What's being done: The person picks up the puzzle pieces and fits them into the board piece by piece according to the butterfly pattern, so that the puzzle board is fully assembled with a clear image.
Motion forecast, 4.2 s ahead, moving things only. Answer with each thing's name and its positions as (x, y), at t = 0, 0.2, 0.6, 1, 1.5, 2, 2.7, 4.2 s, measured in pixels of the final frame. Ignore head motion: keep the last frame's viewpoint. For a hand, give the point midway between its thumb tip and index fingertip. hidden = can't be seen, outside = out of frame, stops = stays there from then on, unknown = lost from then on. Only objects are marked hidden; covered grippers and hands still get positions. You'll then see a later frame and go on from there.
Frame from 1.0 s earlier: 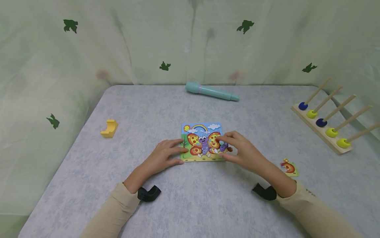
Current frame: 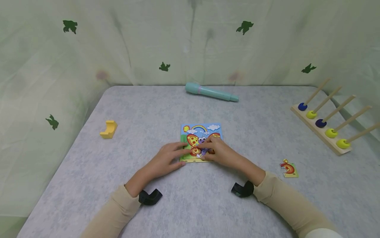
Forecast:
right hand: (193, 153) (193, 153) (195, 154) (218, 146) (269, 152) (279, 167) (279, 169) unknown

